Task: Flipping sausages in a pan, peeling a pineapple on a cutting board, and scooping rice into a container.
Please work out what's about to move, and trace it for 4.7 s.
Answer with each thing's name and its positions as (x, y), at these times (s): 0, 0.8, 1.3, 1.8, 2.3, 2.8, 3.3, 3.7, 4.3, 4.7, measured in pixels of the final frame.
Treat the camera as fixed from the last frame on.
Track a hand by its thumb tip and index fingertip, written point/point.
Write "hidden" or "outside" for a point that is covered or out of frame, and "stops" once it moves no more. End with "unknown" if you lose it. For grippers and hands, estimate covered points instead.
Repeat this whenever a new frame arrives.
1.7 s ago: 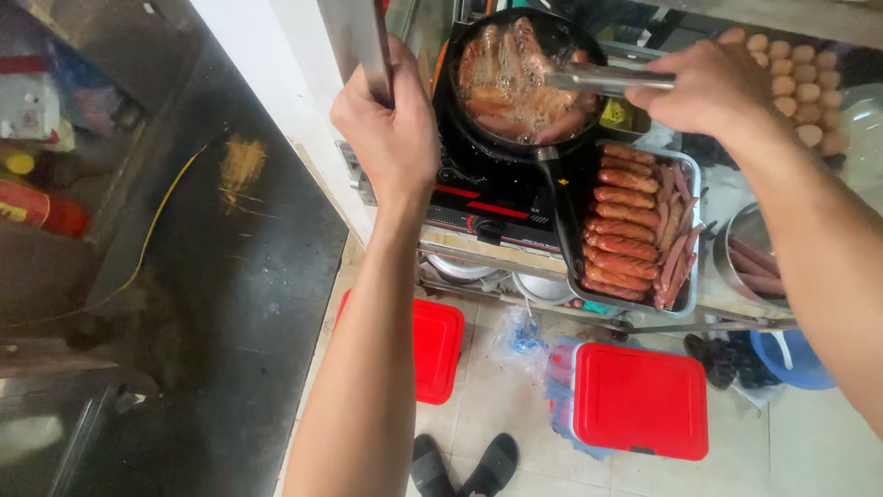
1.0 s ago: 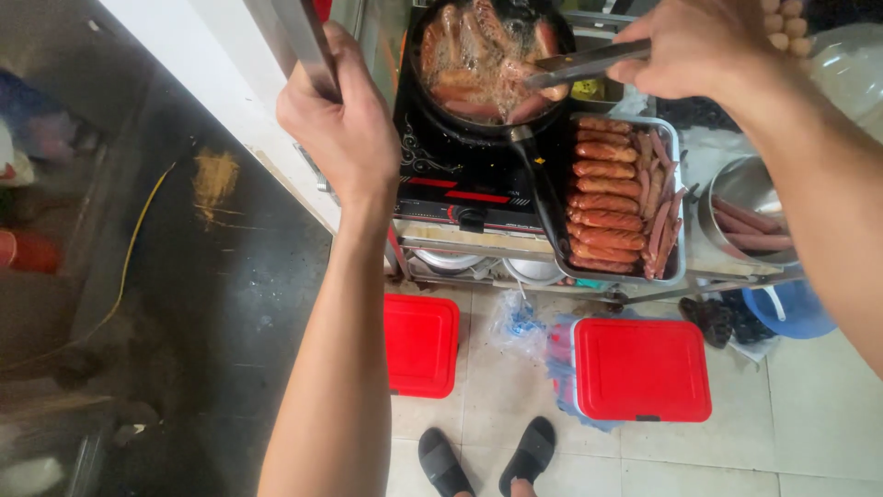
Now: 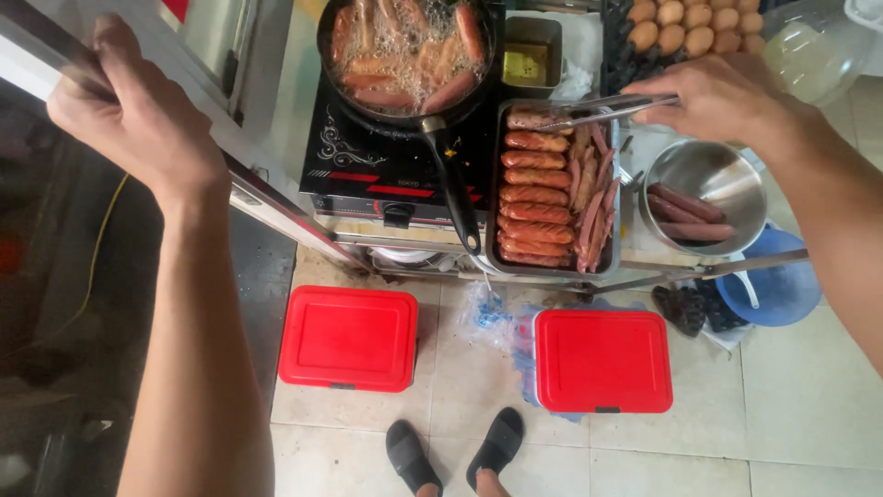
metal tongs: (607, 108) (540, 25) (449, 9) (414, 62) (413, 52) (515, 35) (620, 84) (623, 83) (476, 45) (426, 31)
reddish fried sausage: hidden hidden hidden (364, 65) (382, 57) (423, 29) (540, 104) stops
left hand: (108, 29)/(140, 120) (109, 14)/(148, 109) (99, 20)/(157, 98) (115, 35)/(147, 97) (116, 24)/(152, 104) (98, 21)/(142, 113) (98, 17)/(155, 110) (99, 10)/(141, 110) (97, 10)/(152, 105) (101, 20)/(150, 107)
right hand: (644, 115)/(629, 87) (568, 52)/(579, 20) (463, 22)/outside (433, 74)/(447, 48) (429, 60)/(435, 33) (547, 56)/(552, 17) (653, 91)/(640, 59) (656, 89)/(641, 60) (503, 68)/(510, 38) (426, 45)/(446, 21)

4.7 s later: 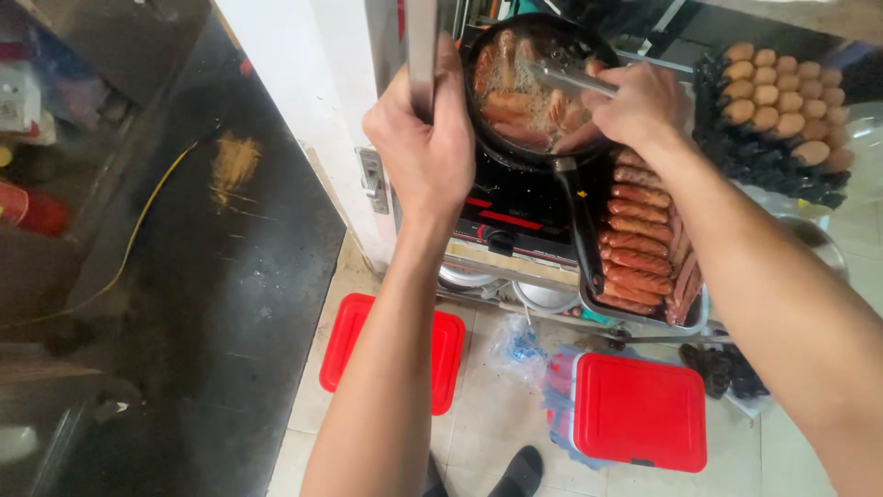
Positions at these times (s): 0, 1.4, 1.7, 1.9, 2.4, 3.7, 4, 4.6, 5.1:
metal tongs: (579, 80) (741, 244) (735, 267) (743, 262) (739, 220) (594, 139) (591, 113) (605, 106) (617, 105)
light brown fried sausage: (526, 64) (645, 237) (644, 266) (649, 261) (649, 273) stops
golden brown fried sausage: (505, 58) hidden hidden hidden hidden (505, 110) (524, 102) (531, 80) (542, 57)
right hand: (580, 93)/(597, 74) (785, 258)/(766, 224) (778, 284)/(752, 251) (787, 280)/(757, 246) (776, 237)/(770, 208) (621, 155)/(628, 135) (610, 128)/(622, 104) (625, 122)/(632, 93) (641, 131)/(646, 102)

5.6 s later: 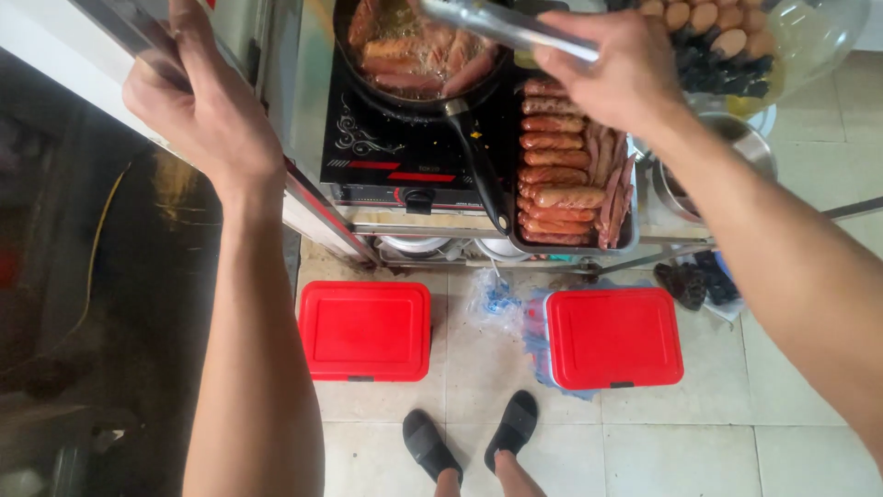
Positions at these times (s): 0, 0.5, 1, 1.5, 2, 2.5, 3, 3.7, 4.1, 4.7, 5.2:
metal tongs: (510, 28) (656, 151) (702, 142) (731, 177) outside (421, 5) (469, 0) (736, 196) (797, 146) outside outside
golden brown fried sausage: (486, 88) (559, 163) (567, 182) stops
thin pink sausage: hidden (705, 177) (705, 177) (693, 176) (457, 27) (383, 8) (392, 13) stops
thin pink sausage: hidden (692, 191) (692, 191) (692, 191) (692, 191) hidden hidden (705, 198) (721, 135) (427, 7) (424, 7)
left hand: outside/(193, 100) (165, 11)/(216, 102) (164, 45)/(184, 98) (147, 70)/(172, 112) (182, 16)/(231, 115) (187, 22)/(212, 111) (192, 26)/(222, 111) (201, 119)/(188, 99) (162, 63)/(187, 109) (189, 32)/(228, 117) (179, 33)/(214, 117)
right hand: (547, 59)/(547, 18) (702, 155)/(677, 130) (748, 153)/(731, 122) (775, 183)/(764, 169) (566, 13)/(573, 2) (434, 1)/(451, 27) (494, 30)/(501, 6) (769, 204)/(768, 186) (826, 155)/(830, 139) outside outside

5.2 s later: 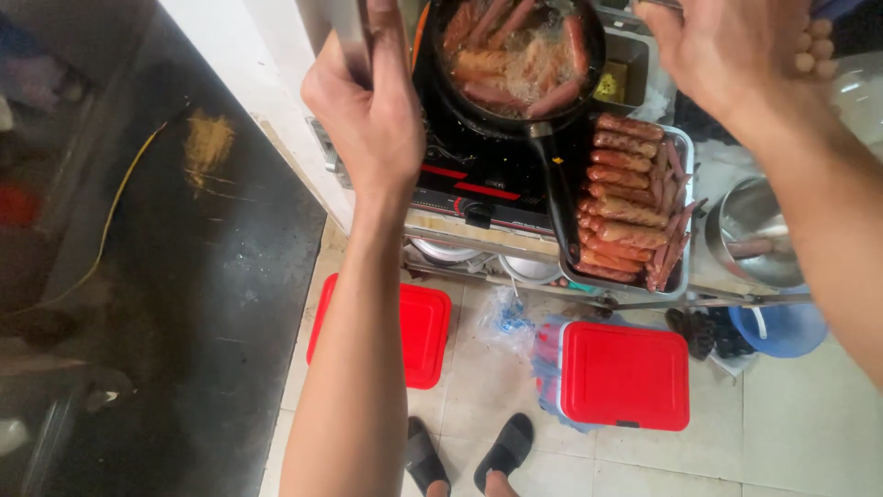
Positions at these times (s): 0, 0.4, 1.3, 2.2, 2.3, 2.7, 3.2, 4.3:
metal tongs: (660, 4) (642, 60) (834, 235) (581, 10) (597, 16) (552, 47) (622, 44) (636, 32)
thin pink sausage: (749, 248) (762, 240) (788, 223) (529, 27) stops
golden orange fried sausage: (481, 62) (481, 62) (481, 62) (481, 62) (481, 62) (482, 57) (517, 55) outside
right hand: (646, 13)/(692, 28) (669, 94)/(677, 54) outside (629, 9)/outside (625, 33)/outside (582, 54)/(569, 19) (662, 55)/(655, 24) (667, 78)/(681, 36)

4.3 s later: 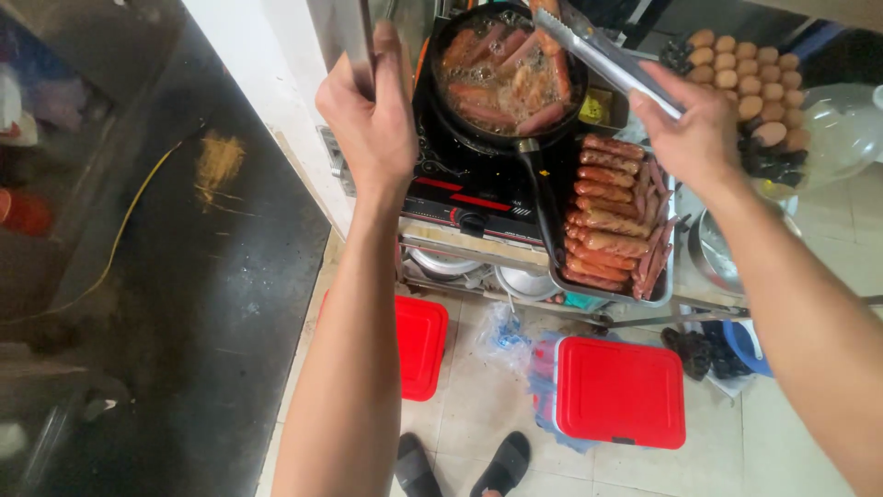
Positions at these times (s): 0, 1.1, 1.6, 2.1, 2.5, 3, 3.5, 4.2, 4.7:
metal tongs: (607, 58) (710, 195) (698, 179) (549, 96) (561, 91) (477, 75) (475, 71) (557, 82) (585, 93)
golden orange fried sausage: (546, 25) (622, 194) (611, 206) stops
red-orange fried sausage: (461, 48) (461, 48) (461, 48) (461, 48) (461, 48) (460, 43) (459, 37) (501, 47) (539, 85)
left hand: (383, 30)/(378, 104) (376, 26)/(356, 107) (380, 30)/(374, 109) (385, 32)/(377, 102) (388, 35)/(377, 102) (395, 52)/(395, 94) (400, 61)/(388, 102) (400, 64)/(390, 98) (388, 35)/(373, 107)
right hand: (635, 98)/(646, 62) (744, 209)/(730, 182) (734, 192)/(722, 168) (577, 111)/(569, 80) (582, 97)/(586, 81) (488, 85)/(498, 94) (476, 94)/(495, 77) (584, 105)/(593, 92) (605, 97)/(622, 91)

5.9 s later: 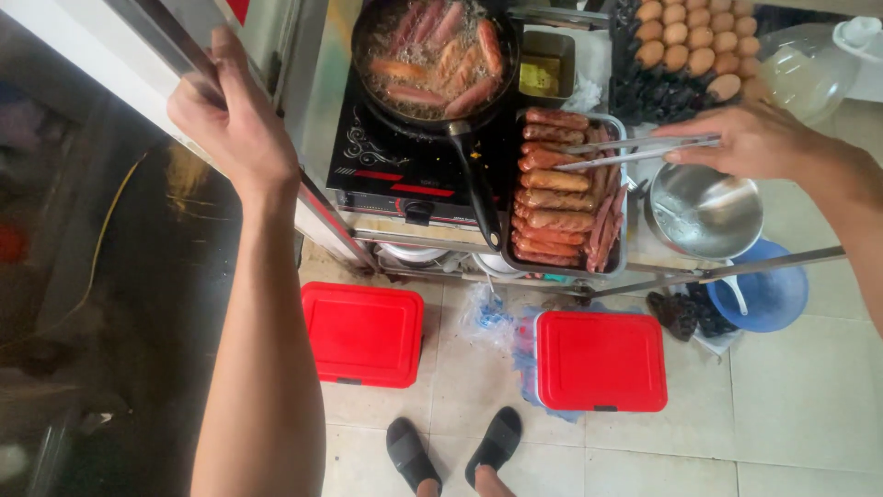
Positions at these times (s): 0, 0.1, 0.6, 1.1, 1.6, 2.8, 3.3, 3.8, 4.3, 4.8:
metal tongs: (637, 149) (636, 146) (631, 122) (501, 73) (529, 75) (490, 54) (472, 72) (468, 88) (458, 88) (458, 83)
smooth orange sausage: (490, 47) (490, 47) (490, 47) (483, 39) (480, 39) (460, 40) stops
pink sausage: (415, 95) (415, 95) (415, 95) (415, 95) (415, 95) (415, 95) (415, 95) (401, 87) stops
left hand: (214, 32)/(247, 117) (216, 31)/(253, 118) (215, 31)/(232, 115) stops
right hand: (673, 159)/(655, 132) (672, 157)/(654, 128) (667, 130)/(653, 103) (517, 92)/(539, 88) (559, 82)/(552, 95) (502, 65)/(521, 62) (487, 85)/(498, 63) (488, 104)/(495, 75) (478, 102)/(479, 73) (483, 98)/(482, 66)

